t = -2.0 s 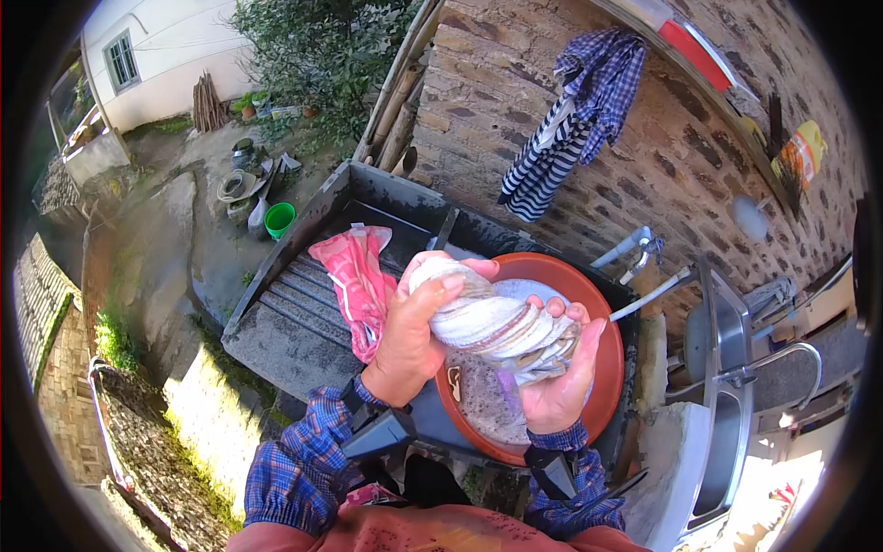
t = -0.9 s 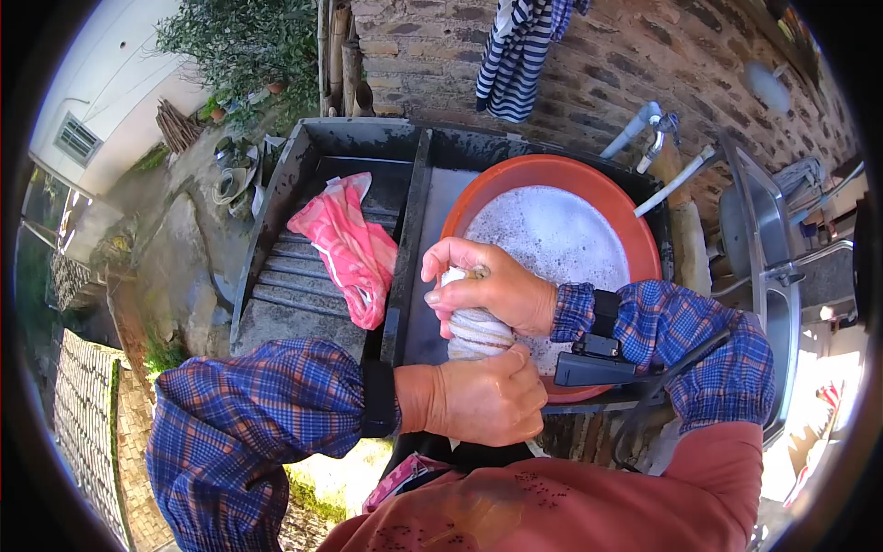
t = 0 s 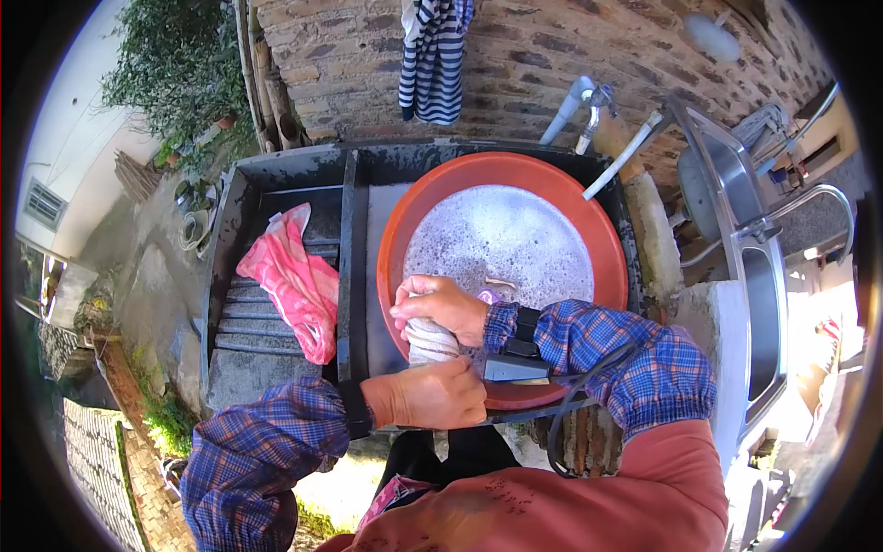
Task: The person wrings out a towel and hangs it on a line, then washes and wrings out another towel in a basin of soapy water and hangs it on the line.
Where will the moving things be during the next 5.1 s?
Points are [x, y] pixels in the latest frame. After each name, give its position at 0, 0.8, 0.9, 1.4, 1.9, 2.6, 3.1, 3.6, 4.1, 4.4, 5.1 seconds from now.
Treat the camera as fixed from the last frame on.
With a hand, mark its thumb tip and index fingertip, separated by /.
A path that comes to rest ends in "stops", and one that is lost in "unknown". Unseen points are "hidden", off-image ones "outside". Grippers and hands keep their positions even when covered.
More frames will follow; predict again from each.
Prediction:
white towel with tan pattern: [432, 342] [299, 323] [331, 339] [606, 386] [616, 496] outside [690, 549] [738, 549] hidden hidden hidden
left hand: [456, 412]/[467, 403] [246, 302]/[298, 261] [268, 318]/[322, 257] [494, 424]/[508, 389] [591, 470]/[594, 444] outside [729, 546]/[732, 539] [707, 537]/[709, 525] [784, 480]/[786, 470] unknown
right hand: [395, 310]/[397, 307] [468, 359]/[472, 289] [450, 372]/[452, 301] [619, 420]/[646, 340] [624, 513]/[651, 462] outside outside unknown

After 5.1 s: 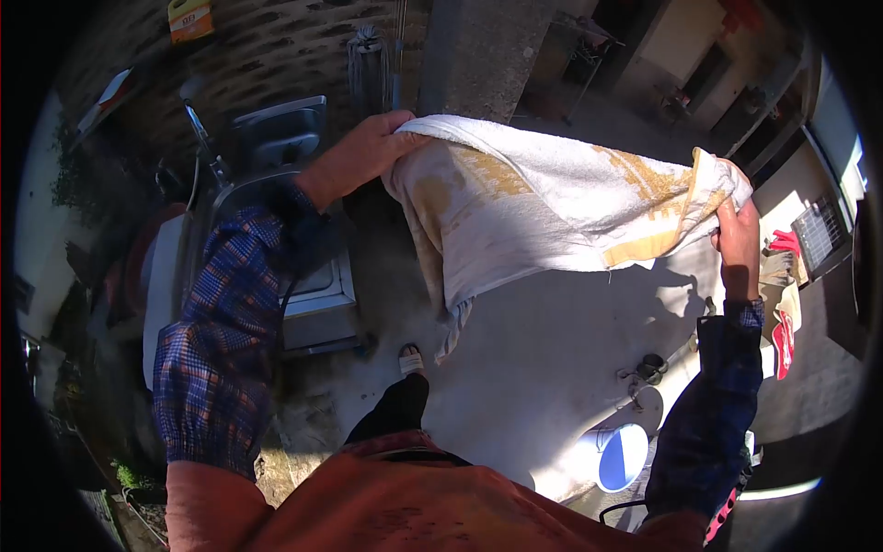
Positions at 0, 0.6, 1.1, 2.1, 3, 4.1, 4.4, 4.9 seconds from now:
white towel with tan pattern: [545, 207] [502, 52] outside outside outside outside outside outside
left hand: [429, 139]/[434, 142] [397, 73]/[402, 74] outside outside unknown
right hand: [722, 188]/[713, 176] [648, 47]/[635, 40] outside unknown

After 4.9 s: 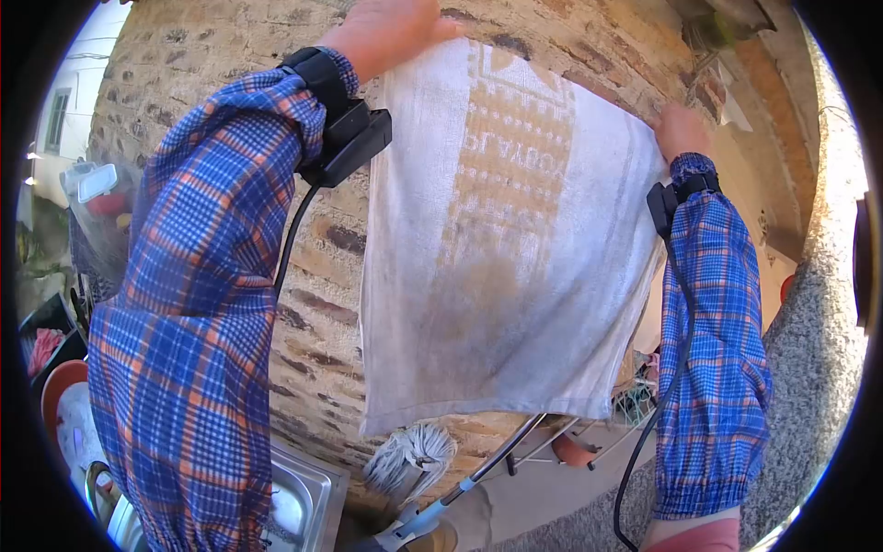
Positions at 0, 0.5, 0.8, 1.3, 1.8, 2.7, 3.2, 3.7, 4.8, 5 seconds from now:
white towel with tan pattern: [504, 235] [475, 215] [473, 210] [520, 197] [517, 227] [525, 225] [525, 226] [449, 332] stops
left hand: [457, 30]/[418, 31] [386, 144]/[386, 151] [361, 134]/[363, 154] [435, 81]/[428, 84] [442, 125]/[451, 134] [458, 162]/[459, 160] [427, 375]/[423, 364] outside unknown
right hand: [665, 117]/[667, 116] [603, 88]/[609, 90] [636, 118]/[641, 126] [681, 122]/[686, 126] [726, 141]/[731, 140] [654, 131]/[653, 125] [646, 111]/[649, 97] [284, 513]/[279, 493] unknown

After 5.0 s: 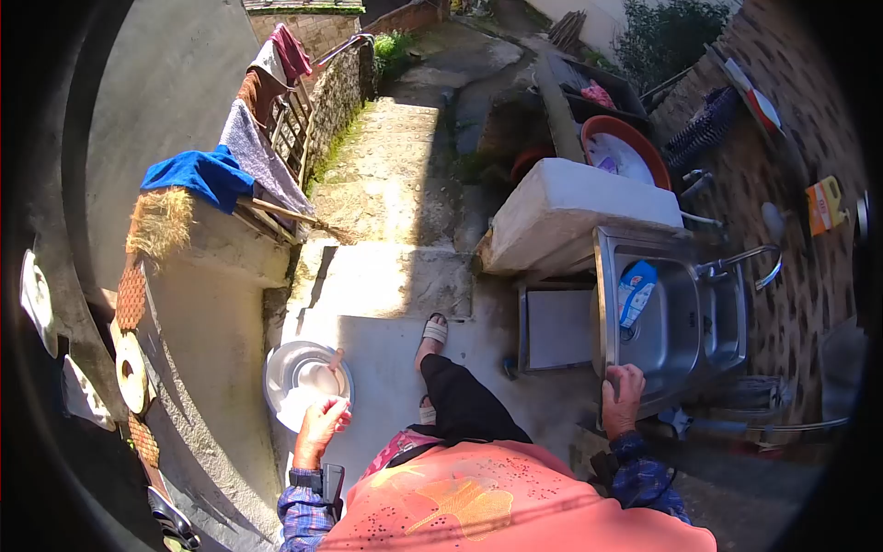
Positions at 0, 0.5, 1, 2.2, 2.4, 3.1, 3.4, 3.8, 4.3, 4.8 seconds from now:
pink striped towel: [597, 95] [597, 95] [597, 95] [597, 95] [597, 95] [600, 97] [593, 101] [628, 87] [662, 129] [621, 178]
left hand: [343, 402]/[347, 406] [302, 301]/[304, 309] [357, 135]/[354, 141] [504, 97]/[500, 99] [543, 76]/[541, 79] [588, 97]/[593, 87] [594, 94]/[598, 92] [643, 73]/[648, 76] [672, 84]/[680, 88] [627, 146]/[642, 144]
right hand: [609, 386]/[613, 372] [546, 198]/[545, 183] [546, 174]/[564, 164] [551, 101]/[570, 114] [599, 137]/[604, 122] [601, 172]/[607, 185] [596, 148]/[611, 155] [629, 126]/[629, 130] [683, 123]/[691, 128] [634, 180]/[644, 192]

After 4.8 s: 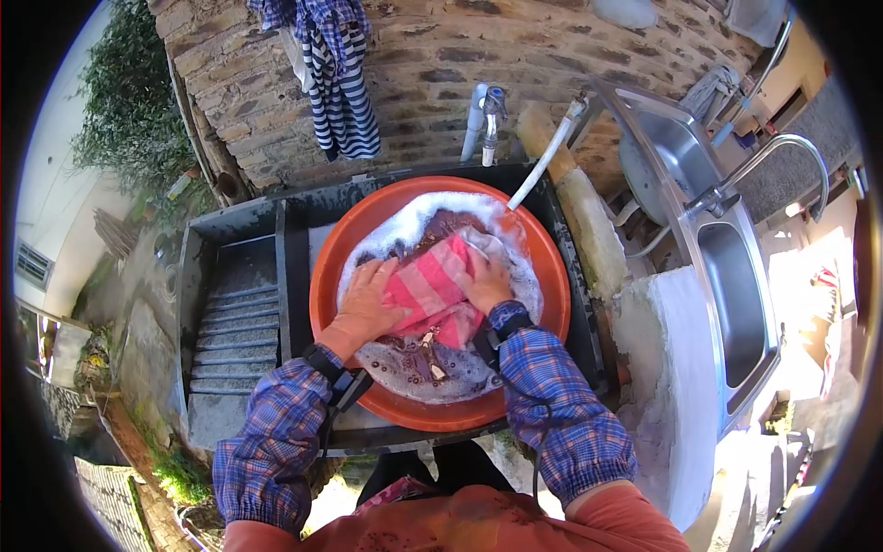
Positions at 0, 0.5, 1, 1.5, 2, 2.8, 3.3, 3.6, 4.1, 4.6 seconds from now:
pink striped towel: [433, 290] [439, 303] [428, 287] [408, 229] [420, 284] [387, 308] [371, 367] [344, 373] [364, 346] [413, 206]
purple scrub brush: [429, 339] [429, 339] [429, 339] [429, 339] [411, 332] [382, 319] [359, 350] hidden hidden hidden
left hand: [404, 306]/[384, 255] [437, 330]/[424, 275] [424, 264]/[428, 238] [390, 201]/[391, 197] [406, 294]/[398, 266] [354, 325]/[382, 325] [322, 361]/[341, 357] [292, 356]/[307, 353] [353, 323]/[358, 311] [383, 299]/[384, 266]
right hand: [457, 275]/[471, 249] [446, 306]/[443, 277] [435, 262]/[429, 259] [482, 230]/[479, 202] [466, 252]/[472, 233] [369, 325]/[376, 284] [352, 359]/[342, 330] [423, 335]/[415, 309] [370, 313]/[362, 317] [447, 96]/[423, 98]

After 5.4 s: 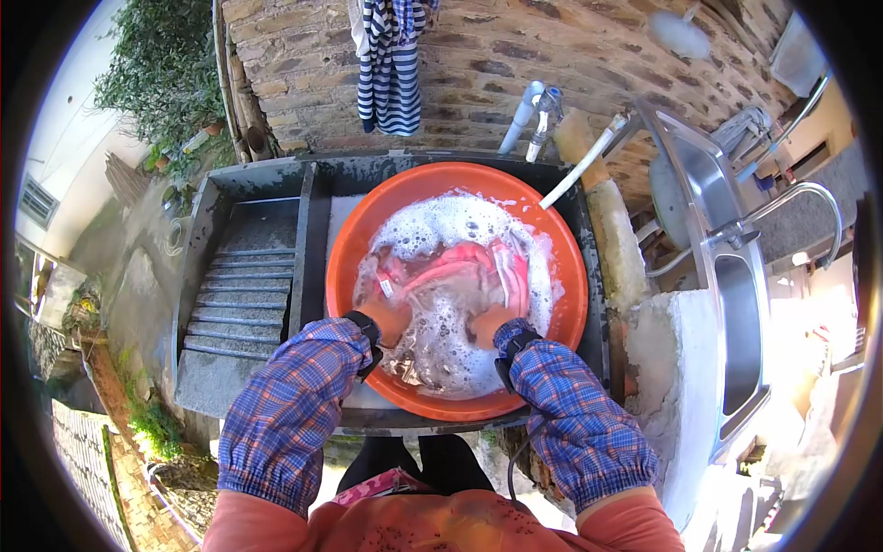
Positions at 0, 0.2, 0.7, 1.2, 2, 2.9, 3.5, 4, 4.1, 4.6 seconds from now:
pink striped towel: [453, 273] [448, 291] [474, 256] [443, 285] [446, 287] [439, 306] [425, 324] [418, 311] [421, 312] [437, 331]
left hand: [393, 327]/[397, 312] [387, 306]/[396, 281] [340, 238]/[344, 239] [396, 271]/[393, 263] [426, 299]/[438, 291] [420, 301]/[436, 297] [408, 324]/[419, 326] [420, 345]/[419, 330] [438, 367]/[436, 328] [405, 334]/[411, 321]
right hand: [483, 334]/[480, 323] [492, 311]/[495, 305] [638, 219]/[643, 213] [506, 257]/[510, 224] [486, 243]/[471, 236] [471, 292]/[488, 270] [445, 327]/[451, 323] [448, 327]/[450, 319] [426, 335]/[425, 323] [462, 309]/[439, 307]

